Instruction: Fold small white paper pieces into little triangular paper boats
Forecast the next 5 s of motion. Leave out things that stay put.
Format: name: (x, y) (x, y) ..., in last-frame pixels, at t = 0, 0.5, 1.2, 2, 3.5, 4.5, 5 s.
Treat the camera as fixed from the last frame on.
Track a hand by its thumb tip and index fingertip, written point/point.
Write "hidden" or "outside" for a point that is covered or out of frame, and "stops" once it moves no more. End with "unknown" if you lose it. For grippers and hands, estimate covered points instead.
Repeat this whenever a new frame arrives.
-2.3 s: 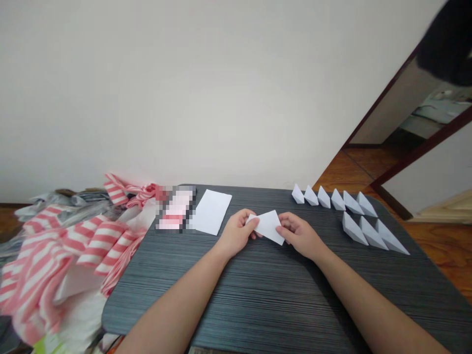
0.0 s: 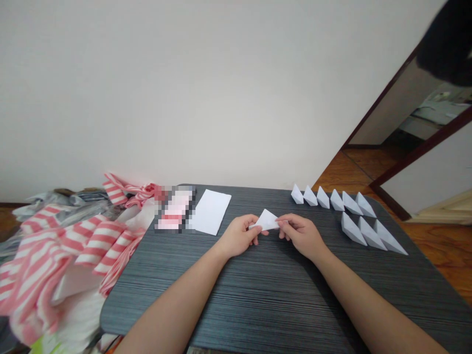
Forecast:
left hand: (263, 228)/(266, 231) (262, 225)/(266, 229) (266, 231)/(266, 230) (266, 231)/(266, 237) (268, 235)/(267, 234) (261, 222)/(264, 228) (258, 218)/(260, 223)
right hand: (280, 223)/(275, 223) (279, 223)/(276, 212) (274, 229)/(273, 234) (271, 234)/(271, 237) (272, 231)/(274, 238) (277, 225)/(280, 233) (279, 222)/(282, 231)

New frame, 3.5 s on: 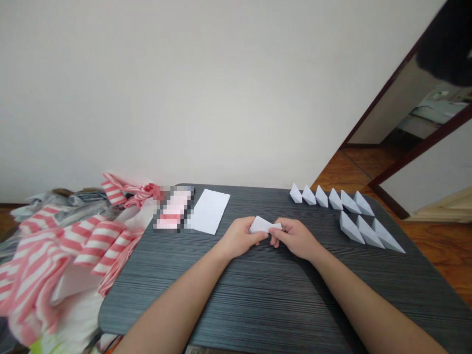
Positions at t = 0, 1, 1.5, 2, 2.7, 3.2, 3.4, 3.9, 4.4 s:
folded white paper piece: (262, 224) (266, 219) (268, 217) (266, 219) (264, 216) (264, 215) (265, 217) (264, 224) (262, 227)
left hand: (267, 234)/(265, 234) (260, 222)/(263, 227) (256, 218)/(258, 223) (259, 221)/(263, 228) (256, 218)/(261, 222) (256, 218)/(261, 223) (257, 218)/(261, 224) (265, 231)/(266, 224) (263, 230)/(267, 232)
right hand: (271, 230)/(273, 237) (276, 224)/(279, 232) (277, 222)/(280, 231) (276, 224)/(277, 231) (278, 221)/(281, 220) (277, 221)/(278, 218) (278, 222)/(277, 220) (276, 224)/(277, 225) (276, 225)/(272, 229)

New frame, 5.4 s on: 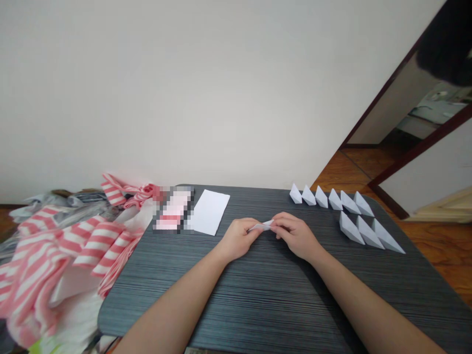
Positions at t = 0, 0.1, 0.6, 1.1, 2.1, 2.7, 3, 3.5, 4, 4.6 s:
folded white paper piece: (263, 226) (263, 226) (261, 228) (259, 228) (256, 232) (253, 238) (255, 237) (256, 236) (259, 232) (261, 227)
left hand: (262, 227)/(269, 233) (263, 229)/(266, 236) (263, 230)/(267, 224) (264, 230)/(265, 222) (264, 229)/(266, 234) (265, 230)/(265, 235) (264, 231)/(266, 235) (264, 234)/(265, 237) (263, 232)/(264, 234) (262, 226)/(264, 232)
right hand: (274, 228)/(272, 234) (274, 227)/(273, 234) (272, 229)/(268, 220) (272, 229)/(275, 238) (274, 231)/(268, 234) (274, 234)/(265, 238) (273, 231)/(268, 235) (269, 235)/(269, 241) (272, 232)/(272, 239) (276, 227)/(277, 236)

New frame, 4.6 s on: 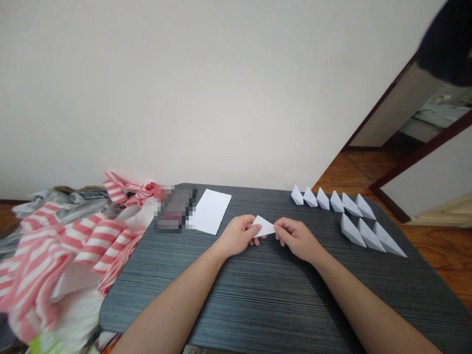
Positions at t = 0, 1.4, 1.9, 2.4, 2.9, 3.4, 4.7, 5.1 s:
left hand: (264, 226)/(265, 232) (259, 226)/(263, 218) (221, 206)/(206, 194) (233, 206)/(226, 195) (265, 232)/(269, 231) (262, 227)/(266, 229) stops
right hand: (277, 228)/(278, 237) (279, 225)/(279, 222) (279, 227)/(278, 227) (279, 226)/(278, 227) (279, 225)/(279, 222) (279, 226)/(280, 223) (278, 229)/(274, 227) (277, 230)/(267, 224)

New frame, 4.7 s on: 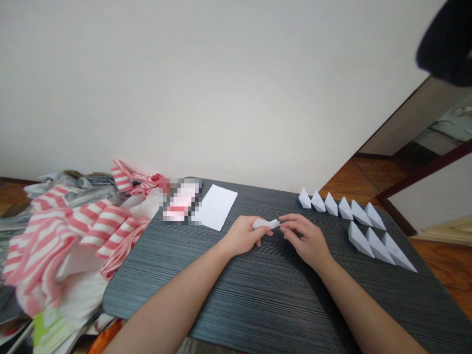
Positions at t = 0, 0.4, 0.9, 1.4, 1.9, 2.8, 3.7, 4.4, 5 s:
folded white paper piece: (265, 224) (265, 226) (267, 228) (265, 229) (265, 228) (264, 230) (263, 235) stops
right hand: (285, 231)/(280, 228) (283, 232)/(273, 225) (282, 229)/(276, 233) (279, 230)/(276, 232) (279, 231)/(279, 239) (279, 234)/(276, 233) (279, 238)/(273, 240) (276, 235)/(276, 245) (277, 235)/(278, 244)

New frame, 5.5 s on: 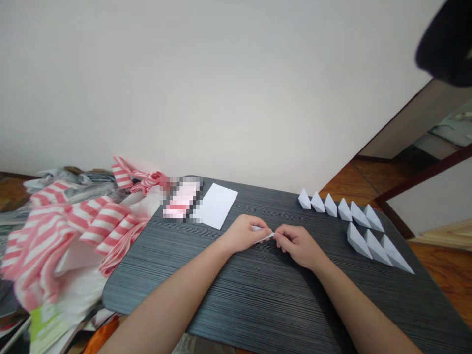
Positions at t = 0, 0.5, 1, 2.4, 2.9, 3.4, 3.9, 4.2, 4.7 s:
folded white paper piece: (263, 233) (265, 233) (267, 232) (271, 232) (273, 229) (271, 229) (272, 229) (269, 229) (270, 236)
left hand: (271, 231)/(271, 236) (269, 228)/(271, 231) (266, 222)/(266, 226) (280, 250)/(281, 224) (275, 240)/(276, 221) (271, 230)/(273, 214) (270, 225)/(276, 223) (274, 233)/(274, 228) (273, 238)/(274, 237)
right hand: (277, 236)/(277, 245) (279, 234)/(280, 242) (285, 230)/(288, 237) (276, 235)/(275, 231) (276, 233)/(273, 229) (282, 232)/(271, 220) (283, 231)/(270, 218) (281, 234)/(270, 220) (276, 234)/(271, 230)

